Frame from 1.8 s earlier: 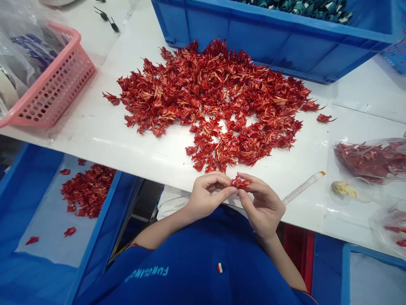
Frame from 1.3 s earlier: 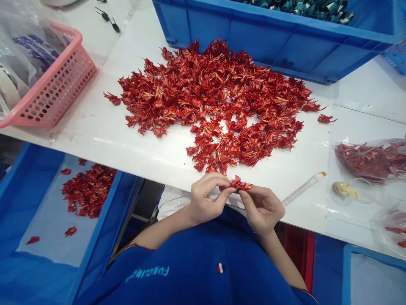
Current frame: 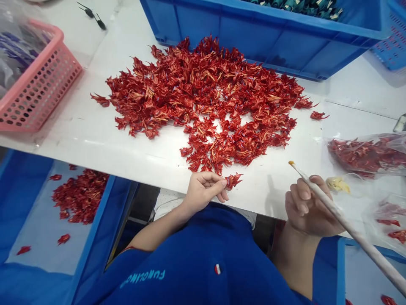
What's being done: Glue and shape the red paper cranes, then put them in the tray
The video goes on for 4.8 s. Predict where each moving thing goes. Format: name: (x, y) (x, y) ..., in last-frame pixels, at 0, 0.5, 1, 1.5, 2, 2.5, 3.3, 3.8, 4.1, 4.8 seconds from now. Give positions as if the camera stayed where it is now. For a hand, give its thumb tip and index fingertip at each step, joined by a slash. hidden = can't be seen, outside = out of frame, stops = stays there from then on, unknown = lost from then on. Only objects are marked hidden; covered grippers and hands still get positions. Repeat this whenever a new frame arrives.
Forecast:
white-handled brush: (346, 225) (276, 242) (274, 243) (293, 232) (294, 190) (288, 190) stops
red paper crane: (233, 180) (236, 180) (235, 180) (232, 180) (228, 183) (225, 186) (221, 185) (217, 187) (216, 188) (211, 187)
red paper crane: hidden hidden hidden hidden hidden hidden (241, 183) (238, 183) (236, 183) (235, 188)
left hand: (235, 181)/(227, 188) (238, 185)/(230, 188) (236, 184)/(230, 189) (233, 182)/(225, 188) (224, 181)/(218, 187) (221, 188)/(216, 176) (238, 187)/(233, 186) (235, 189)/(229, 191) (232, 188)/(227, 193) (228, 193)/(229, 196)
right hand: (321, 197)/(306, 182) (243, 200)/(244, 203) (242, 201)/(243, 205) (261, 194)/(265, 193) (303, 184)/(296, 174) (245, 162)/(245, 150) (237, 187)/(241, 193) (236, 190)/(241, 188) (234, 190)/(238, 189) (231, 194)/(253, 187)

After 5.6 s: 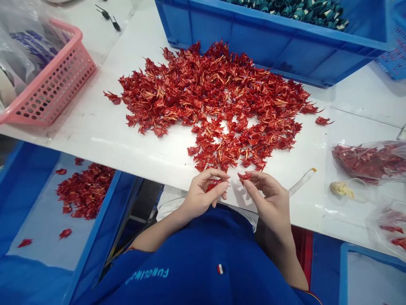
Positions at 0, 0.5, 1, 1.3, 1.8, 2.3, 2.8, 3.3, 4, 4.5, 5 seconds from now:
red paper crane: (246, 177) (243, 188) (239, 180) (239, 183) (238, 189) (140, 168) hidden hidden hidden hidden hidden
red paper crane: hidden hidden hidden hidden hidden hidden (224, 175) (235, 188) (235, 178) (231, 184) (204, 184)
left hand: (229, 183)/(228, 179) (240, 187)/(233, 190) (239, 184)/(229, 184) (235, 187)/(230, 189) (233, 191)/(232, 193) (142, 175)/(137, 173) (88, 169)/(88, 171) (233, 191)/(230, 188) (242, 186)/(225, 188) (229, 189)/(223, 194) (201, 189)/(198, 192)
right hand: (244, 181)/(245, 174) (253, 183)/(243, 179) (238, 188)/(246, 182) (236, 189)/(241, 188) (234, 197)/(257, 196) (221, 176)/(222, 175) (227, 171)/(225, 174) (235, 179)/(239, 189) (234, 184)/(239, 184) (228, 192)/(240, 189) (215, 189)/(218, 180)

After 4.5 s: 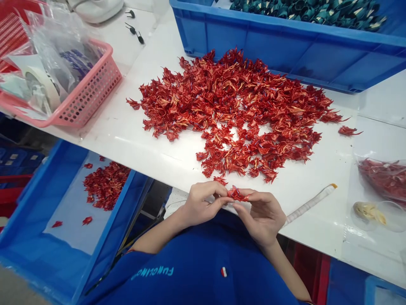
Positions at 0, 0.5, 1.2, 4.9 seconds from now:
red paper crane: (237, 194) (209, 191) (207, 194) hidden
red paper crane: (220, 180) (220, 180) (228, 196) hidden
left hand: (234, 199)/(228, 203) (206, 196)/(203, 199) (224, 196)/(219, 198) (224, 199)/(227, 187)
right hand: (233, 202)/(246, 200) (220, 197)/(224, 188) (226, 194)/(218, 188) unknown

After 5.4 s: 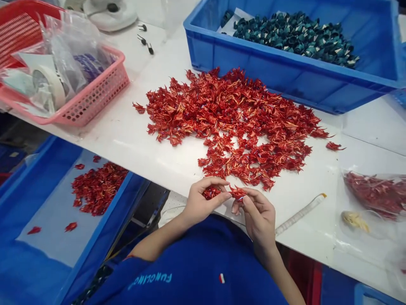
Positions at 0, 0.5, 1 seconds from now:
left hand: (231, 194)/(229, 185) (235, 186)/(232, 188) (242, 197)/(235, 205)
right hand: (244, 197)/(237, 191) (238, 197)/(239, 199) (250, 198)/(249, 201)

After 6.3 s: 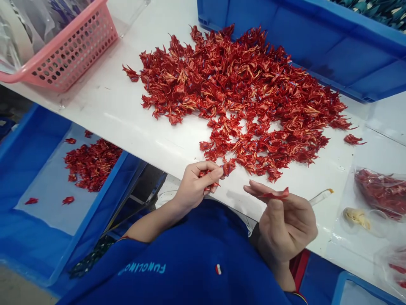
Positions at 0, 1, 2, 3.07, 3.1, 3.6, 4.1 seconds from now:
red paper crane: (275, 195) (269, 196) (257, 195) outside outside hidden hidden
red paper crane: (228, 167) (242, 191) (244, 192) (196, 170) (190, 166) hidden hidden
left hand: (232, 171)/(221, 179) (245, 193)/(228, 199) (247, 195)/(232, 201) (205, 161)/(193, 161) (205, 161)/(193, 161) unknown
right hand: (268, 197)/(270, 193) (270, 207)/(265, 207) (260, 197)/(255, 195) unknown

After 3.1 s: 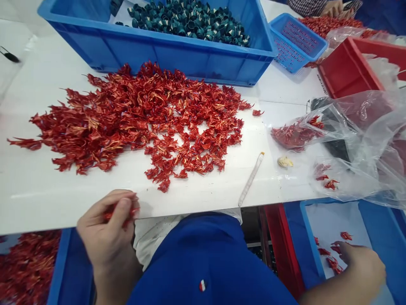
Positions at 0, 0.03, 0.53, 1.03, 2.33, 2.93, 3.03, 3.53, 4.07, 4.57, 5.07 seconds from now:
white-handled brush: (251, 179) (251, 179) (251, 179) (251, 179) (251, 179) (251, 179) (251, 179) (251, 179) (251, 177) (262, 200) (250, 218)
red paper crane: (133, 206) (123, 207) hidden hidden hidden hidden hidden hidden hidden hidden hidden
red paper crane: hidden hidden hidden (226, 170) (200, 195) (200, 194) (200, 194) (205, 196) (197, 187) stops

